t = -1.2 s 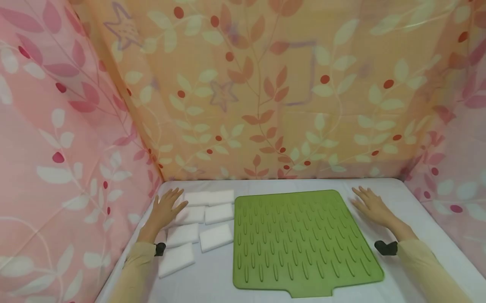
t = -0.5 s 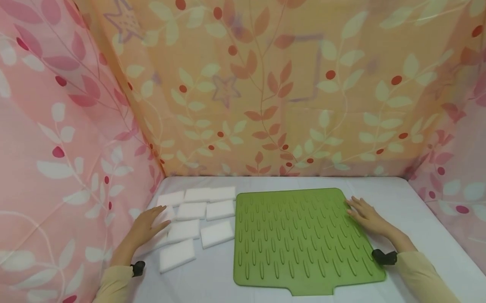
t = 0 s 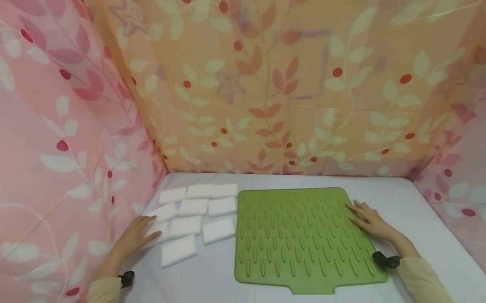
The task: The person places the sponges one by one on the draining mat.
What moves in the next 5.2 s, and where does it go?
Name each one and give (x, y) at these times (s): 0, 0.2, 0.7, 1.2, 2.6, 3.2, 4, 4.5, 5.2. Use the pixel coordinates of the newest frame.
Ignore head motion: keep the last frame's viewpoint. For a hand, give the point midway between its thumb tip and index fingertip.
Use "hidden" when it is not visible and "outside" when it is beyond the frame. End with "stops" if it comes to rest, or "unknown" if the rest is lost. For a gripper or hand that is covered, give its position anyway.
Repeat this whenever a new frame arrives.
white rectangular sponge: (156, 233) (156, 233) (154, 235) (152, 236) (178, 217) (195, 209) (217, 204) (230, 198) (242, 195)
left hand: (155, 227) (152, 232) (148, 239) (144, 241) (173, 220) (191, 212) (213, 206) (225, 200) (238, 197)

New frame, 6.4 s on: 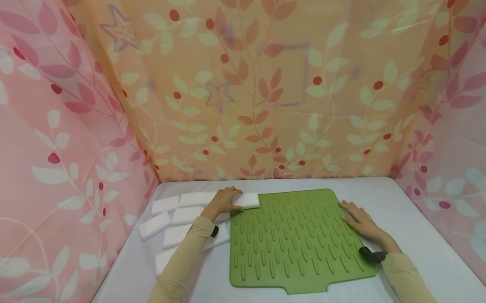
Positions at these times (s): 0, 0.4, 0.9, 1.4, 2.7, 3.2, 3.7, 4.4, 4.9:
left hand: (242, 202) (242, 203) (238, 203) (229, 203) (190, 203) (176, 211) (166, 218) (154, 227) (150, 230)

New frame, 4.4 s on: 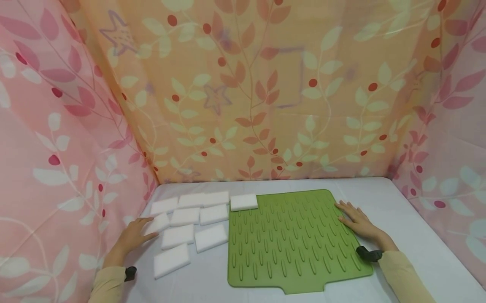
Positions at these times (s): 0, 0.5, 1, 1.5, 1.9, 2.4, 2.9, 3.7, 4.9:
white rectangular sponge: (156, 224) (155, 225) (154, 225) (159, 219) (166, 214) (180, 211) (190, 210) (210, 209) (235, 212)
left hand: (153, 228) (149, 231) (147, 228) (154, 221) (163, 217) (176, 213) (186, 212) (207, 210) (233, 213)

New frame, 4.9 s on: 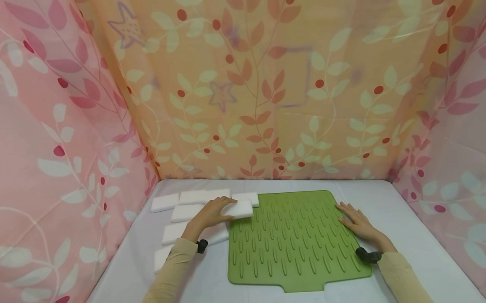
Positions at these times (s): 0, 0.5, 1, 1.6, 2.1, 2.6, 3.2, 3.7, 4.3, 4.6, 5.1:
white rectangular sponge: (238, 210) (246, 213) stops
left hand: (235, 211) (243, 215) (243, 216) (243, 217) (242, 218) (238, 218) (238, 217) (224, 212) (203, 209) (194, 208) (178, 206)

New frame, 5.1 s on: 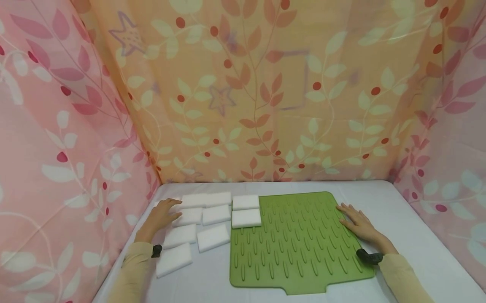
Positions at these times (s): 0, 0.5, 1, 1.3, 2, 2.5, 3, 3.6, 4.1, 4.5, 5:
white rectangular sponge: (167, 205) (167, 205) (167, 205) (168, 206) (168, 205) (167, 205) (165, 206) (165, 205) (167, 205) (172, 204) (180, 203)
left hand: (179, 209) (168, 208) (161, 209) (158, 211) (157, 210) (156, 210) (154, 211) (155, 210) (157, 211) (163, 209) (172, 208)

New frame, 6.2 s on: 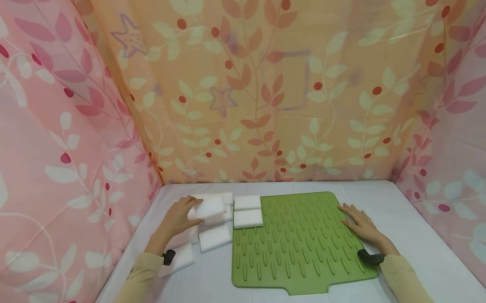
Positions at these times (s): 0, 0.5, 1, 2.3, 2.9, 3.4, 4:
white rectangular sponge: (210, 207) (220, 212) (233, 220) (248, 235) stops
left hand: (201, 212) (212, 216) (224, 223) (241, 238) (241, 238) (241, 238) (234, 238)

